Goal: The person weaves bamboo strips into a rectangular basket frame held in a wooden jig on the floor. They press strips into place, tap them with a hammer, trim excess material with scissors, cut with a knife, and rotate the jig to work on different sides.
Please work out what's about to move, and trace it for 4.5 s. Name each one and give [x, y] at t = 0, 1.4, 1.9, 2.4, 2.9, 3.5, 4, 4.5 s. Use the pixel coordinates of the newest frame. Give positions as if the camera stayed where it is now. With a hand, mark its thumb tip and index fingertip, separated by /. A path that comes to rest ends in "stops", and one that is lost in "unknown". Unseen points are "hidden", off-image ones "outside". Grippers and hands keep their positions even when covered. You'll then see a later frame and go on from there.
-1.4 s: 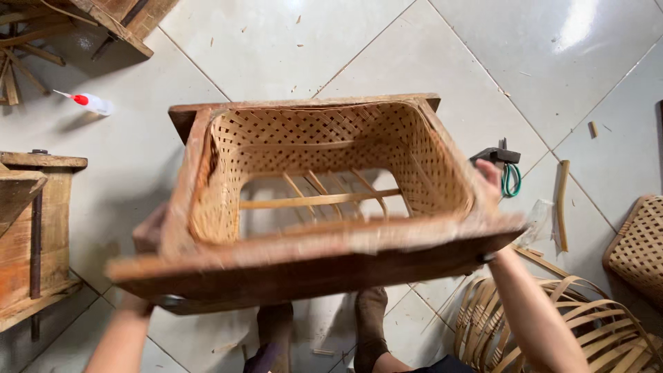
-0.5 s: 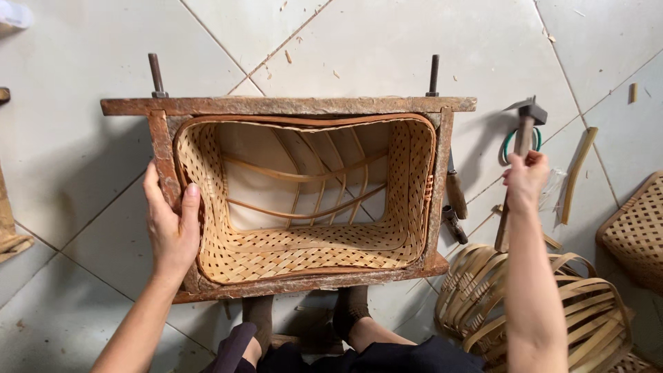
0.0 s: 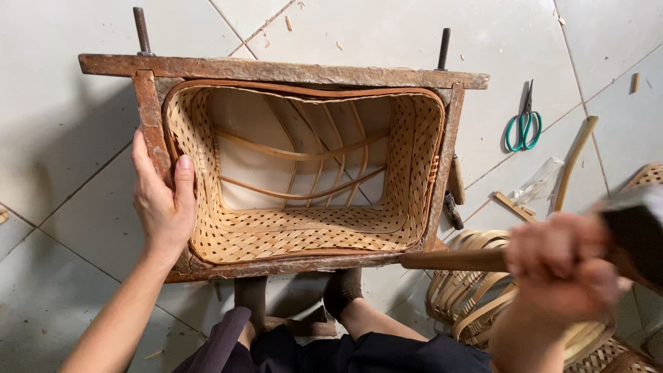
wooden jig holding a woven bamboo basket: [298, 171] [305, 166] [304, 165] [312, 165] [320, 161] [319, 162] [307, 180] [307, 180]
hammer with wooden handle: [549, 254] [422, 230] [380, 227] [345, 256] [283, 218] [389, 205] [510, 156] [489, 176]
left hand: [186, 159]/[137, 130] [189, 159]/[139, 132] [189, 161]/[139, 133] [191, 157]/[140, 129] [195, 151]/[146, 121] [196, 150]/[141, 115] unknown
right hand: [616, 270]/[595, 258] [401, 243]/[395, 226] [386, 262]/[372, 240] [311, 246]/[325, 249] [271, 218]/[279, 228] [435, 221]/[414, 222] [498, 146]/[515, 143] [483, 154]/[502, 153]

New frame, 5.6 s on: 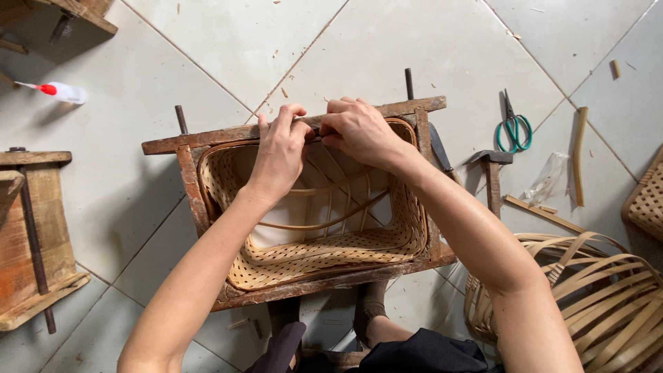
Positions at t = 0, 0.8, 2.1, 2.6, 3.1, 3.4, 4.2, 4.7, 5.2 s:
wooden jig holding a woven bamboo basket: [311, 202] [311, 202] [325, 193] [332, 193] [319, 171] [308, 184] [302, 179] stops
left hand: [296, 140]/[307, 133] [279, 142]/[260, 101] [230, 184]/[173, 160] [203, 194]/[192, 174] [178, 197]/[175, 191] [140, 220]/[133, 207] [177, 166]/[181, 151] [179, 100]/[194, 103] [242, 149]/[255, 118]
right hand: [325, 140]/[326, 134] [355, 135]/[358, 104] [423, 169]/[420, 161] [422, 167]/[420, 164] [442, 165]/[441, 148] [464, 145]/[466, 126] [424, 149]/[422, 136] [460, 154]/[462, 148] [378, 275]/[370, 271]

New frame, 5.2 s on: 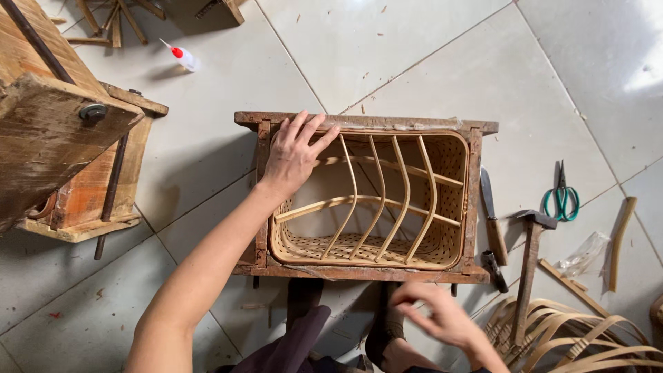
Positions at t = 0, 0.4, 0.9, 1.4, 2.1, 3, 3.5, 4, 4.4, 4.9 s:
wooden jig holding a woven bamboo basket: [368, 197] [368, 197] [368, 197] [368, 197] [368, 197] [383, 196] [368, 199] [363, 213] stops
left hand: [314, 156]/[337, 132] [271, 194]/[249, 159] [284, 249]/[281, 232] [276, 270]/[280, 259] [255, 200]/[254, 178] [236, 189]/[232, 169] [262, 190]/[263, 171] [215, 235]/[208, 220] [253, 312]/[250, 304] [259, 332]/[254, 328]
right hand: [407, 306]/[400, 301] [372, 351]/[369, 344] [373, 339]/[372, 330] [372, 347]/[369, 338] [477, 205]/[481, 191] [558, 209]/[546, 198] [462, 220]/[471, 207] [474, 227]/[480, 216] [489, 224]/[494, 223] [527, 257]/[528, 252]

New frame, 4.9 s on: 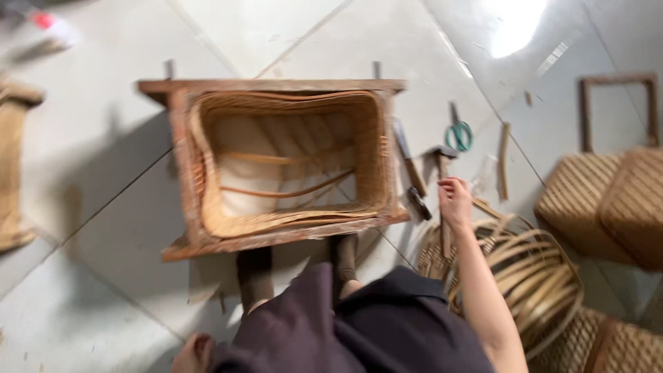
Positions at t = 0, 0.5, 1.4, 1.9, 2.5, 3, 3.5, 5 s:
hammer with wooden handle: [443, 197] [443, 197] [443, 197] [443, 197] [443, 197] [432, 187] [437, 152] [314, 152]
knife with wooden handle: [407, 157] [407, 157] [410, 165] [396, 172] hidden hidden hidden hidden
flat straight bamboo stick: [489, 210] [489, 210] [489, 210] [490, 218] [414, 190] [207, 118] [229, 116] [227, 120]
left hand: [215, 323]/[209, 321] [166, 240]/[157, 232] [342, 225]/[345, 219] [335, 256]/[338, 251] [413, 188]/[415, 175] [221, 115]/[220, 108] [233, 114]/[232, 109] [237, 125]/[233, 113]
right hand: [438, 183]/[437, 178] [417, 179]/[427, 168] [405, 191]/[407, 178] [451, 193]/[457, 185] [437, 181]/[449, 163] [425, 170]/[443, 156] [424, 140]/[429, 128] [298, 153]/[295, 119]

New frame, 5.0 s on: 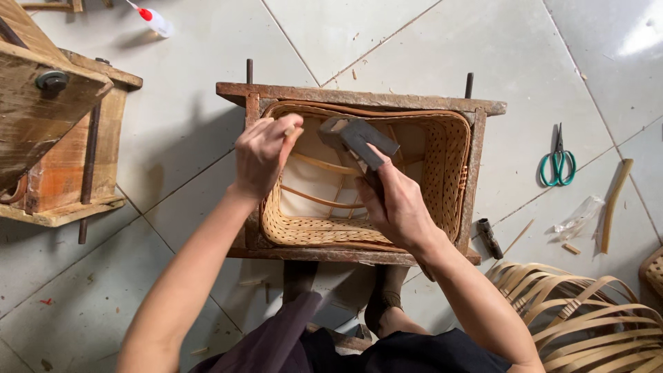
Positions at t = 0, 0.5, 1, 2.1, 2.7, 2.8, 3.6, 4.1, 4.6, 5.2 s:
wooden jig holding a woven bamboo basket: [363, 176] [363, 176] [363, 176] [381, 183] [368, 170] [368, 172] [361, 174] stops
hammer with wooden handle: [378, 181] [342, 198] [531, 201] hidden [511, 216] stops
flat straight bamboo stick: [290, 134] [238, 195] [197, 242] [217, 267] stops
thin bamboo sliver: hidden hidden hidden hidden [310, 249] [310, 249] [310, 249] [287, 228] [279, 223] [315, 200]
left hand: [301, 134]/[299, 121] [302, 158]/[298, 147] [205, 200]/[188, 201] [212, 158]/[210, 149] [244, 164]/[246, 153] [237, 165]/[242, 154] [273, 231]/[275, 227] [274, 222]/[274, 222] [273, 219]/[252, 183] [277, 206]/[252, 176]
right hand: [359, 182]/[363, 144] [339, 206]/[341, 173] [518, 185]/[539, 179] [494, 195]/[503, 179] [457, 180]/[463, 166] [463, 184]/[466, 170] [505, 194]/[518, 185] [296, 238]/[293, 225] [287, 227]/[288, 222] [325, 217]/[323, 219]

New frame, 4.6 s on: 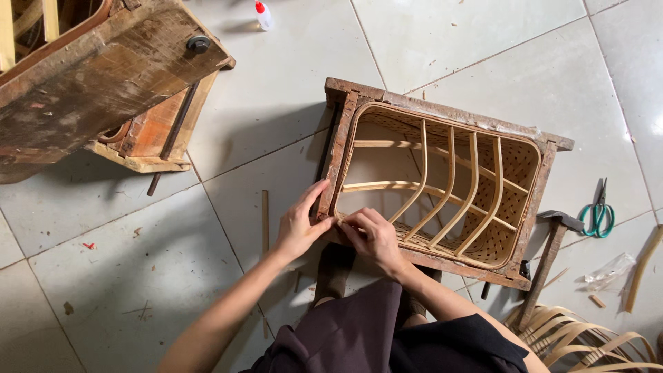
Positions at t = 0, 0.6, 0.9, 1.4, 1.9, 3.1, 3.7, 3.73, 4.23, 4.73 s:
wooden jig holding a woven bamboo basket: [437, 184] [437, 184] [437, 184] [437, 184] [437, 184] [399, 217] [389, 228] [388, 228] [397, 225] [395, 198]
thin bamboo sliver: [342, 221] [382, 206] [417, 204] [503, 211] outside outside stops
left hand: [334, 216]/[325, 179] [338, 206]/[319, 174] [360, 236]/[370, 217] [385, 271]/[403, 254] [384, 267]/[403, 254] [303, 181]/[305, 169] [284, 183]/[287, 181] [279, 177]/[283, 181] [257, 170]/[263, 170] [299, 179]/[295, 165]
right hand: [345, 227]/[348, 222] [386, 225]/[383, 226] [425, 217]/[421, 218] [524, 246]/[513, 245] outside [499, 256]/[519, 231] [502, 287]/[513, 276] [503, 289]/[511, 279] [554, 280]/[572, 265] [510, 236]/[522, 222]

